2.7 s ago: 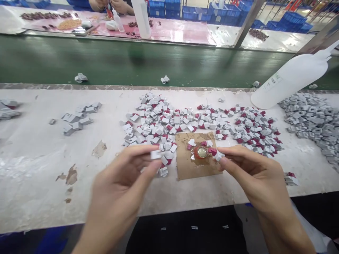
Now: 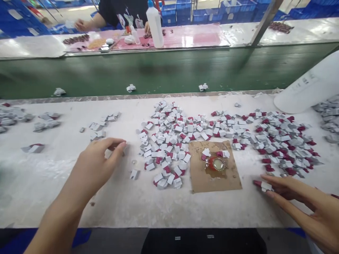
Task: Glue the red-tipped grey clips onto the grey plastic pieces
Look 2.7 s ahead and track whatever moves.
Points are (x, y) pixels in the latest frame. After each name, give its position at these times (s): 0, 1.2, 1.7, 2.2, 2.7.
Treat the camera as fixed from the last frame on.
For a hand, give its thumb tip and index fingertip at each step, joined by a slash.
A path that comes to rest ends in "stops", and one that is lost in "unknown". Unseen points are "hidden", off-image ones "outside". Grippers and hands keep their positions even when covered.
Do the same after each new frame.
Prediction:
red-tipped grey clip: hidden (228, 171) (227, 169) (242, 167) (239, 171)
grey plastic piece: hidden (132, 146) (126, 141) (163, 156) (224, 168)
left hand: (123, 143)/(125, 145) (130, 150)/(131, 146) (124, 145)/(127, 137) (162, 162)/(160, 156) (235, 174)/(232, 167)

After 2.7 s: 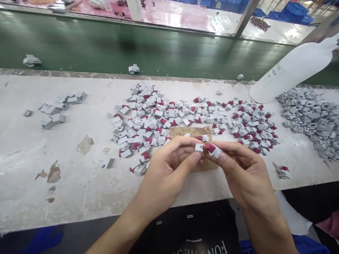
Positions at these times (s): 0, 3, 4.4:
red-tipped grey clip: (213, 150) (47, 37) (47, 37)
red-tipped grey clip: (240, 77) (205, 151) (222, 148)
grey plastic piece: (59, 119) (118, 140) (213, 145)
left hand: (208, 152)/(207, 146) (123, 143)/(120, 139) (213, 150)/(219, 147)
right hand: (214, 151)/(213, 144) (210, 154)/(204, 149) (216, 151)/(214, 143)

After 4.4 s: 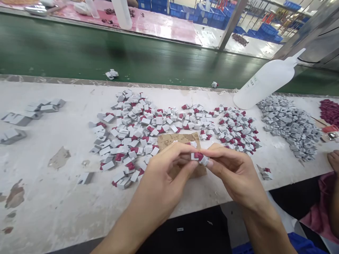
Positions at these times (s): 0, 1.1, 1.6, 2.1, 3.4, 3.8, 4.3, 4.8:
red-tipped grey clip: (203, 159) (162, 72) stops
red-tipped grey clip: (215, 84) hidden hidden hidden (195, 159) (205, 160) (207, 160) (176, 77)
grey plastic piece: (13, 135) (13, 135) (7, 143) (81, 151) (113, 159) (191, 157) (194, 161) hidden
left hand: (199, 159)/(204, 155) (160, 95)/(162, 88) (26, 141)/(28, 134) (76, 156)/(83, 152) (119, 165)/(110, 153) (199, 163)/(197, 157) (200, 166)/(203, 162) (174, 77)/(173, 82)

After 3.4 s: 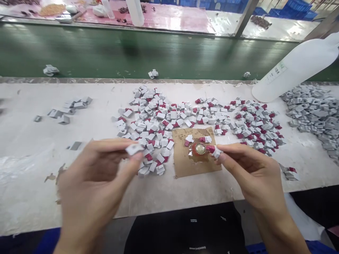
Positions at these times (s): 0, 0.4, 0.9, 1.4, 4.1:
red-tipped grey clip: (214, 151) (226, 152) (231, 151) (189, 69) (158, 73)
red-tipped grey clip: (247, 74) (247, 74) (247, 74) (247, 74) (214, 152)
grey plastic piece: (135, 149) (209, 150) (212, 153) hidden hidden
grey plastic piece: (77, 146) (77, 146) (77, 146) (77, 146) (144, 153)
left hand: (140, 154)/(132, 143) (217, 156)/(215, 150) (218, 159)/(221, 155) (188, 70)/(186, 75) (150, 159)/(141, 147)
right hand: (217, 153)/(216, 148) (228, 152)/(224, 147) (221, 156)/(220, 152) (225, 76)/(218, 66) (216, 153)/(215, 145)

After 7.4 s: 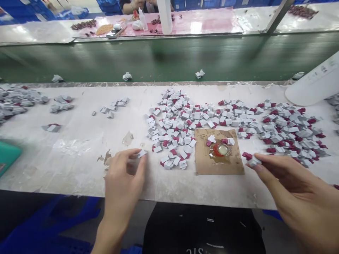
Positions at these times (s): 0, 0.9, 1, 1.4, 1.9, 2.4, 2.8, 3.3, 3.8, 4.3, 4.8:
red-tipped grey clip: (251, 159) (231, 152) (234, 152) (249, 157) (239, 162) (217, 97) (228, 70) (161, 75) stops
red-tipped grey clip: (298, 75) (298, 75) (298, 75) (298, 75) (298, 75) (298, 75) (243, 73) (272, 94) (238, 177) (243, 163) (242, 160)
grey plastic piece: (141, 153) (165, 159) (181, 159) (229, 156) (228, 160) hidden hidden hidden hidden hidden hidden
left hand: (144, 155)/(141, 153) (170, 161)/(165, 156) (184, 161)/(181, 156) (238, 160)/(238, 155) (232, 164)/(237, 161) (215, 102)/(216, 99) (226, 75)/(222, 73) (247, 112)/(251, 106) (227, 178)/(234, 185) (165, 170)/(167, 161) (161, 176)/(170, 170)
right hand: (254, 170)/(258, 158) (237, 157)/(230, 152) (239, 157)/(234, 151) (250, 160)/(250, 153) (237, 165)/(236, 158) (256, 85)/(246, 79) (241, 78)/(234, 77) (258, 103)/(258, 100) (241, 183)/(235, 169) (247, 169)/(247, 164) (245, 165)/(248, 159)

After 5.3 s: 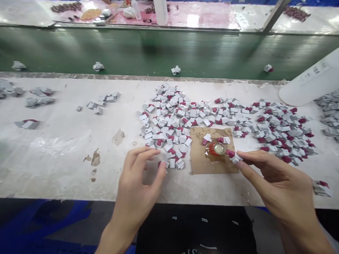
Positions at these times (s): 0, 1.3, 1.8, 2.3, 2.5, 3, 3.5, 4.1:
red-tipped grey clip: (234, 157) (231, 151) (236, 149) (263, 141) (259, 146) (247, 151) (225, 96) (203, 61)
red-tipped grey clip: (269, 68) (269, 68) (269, 68) (269, 68) (269, 68) (269, 68) (269, 68) (223, 69)
grey plastic piece: (99, 111) (126, 128) (127, 133) (183, 141) (213, 146) (220, 148) hidden hidden
left hand: (160, 161)/(163, 153) (123, 131)/(121, 127) (129, 132)/(127, 132) unknown
right hand: (238, 161)/(238, 156) (232, 155)/(229, 152) (235, 154)/(232, 150) (253, 145)/(251, 140) (248, 149)/(245, 144) (233, 154)/(233, 149) (219, 110)/(212, 105) (211, 76)/(213, 74)

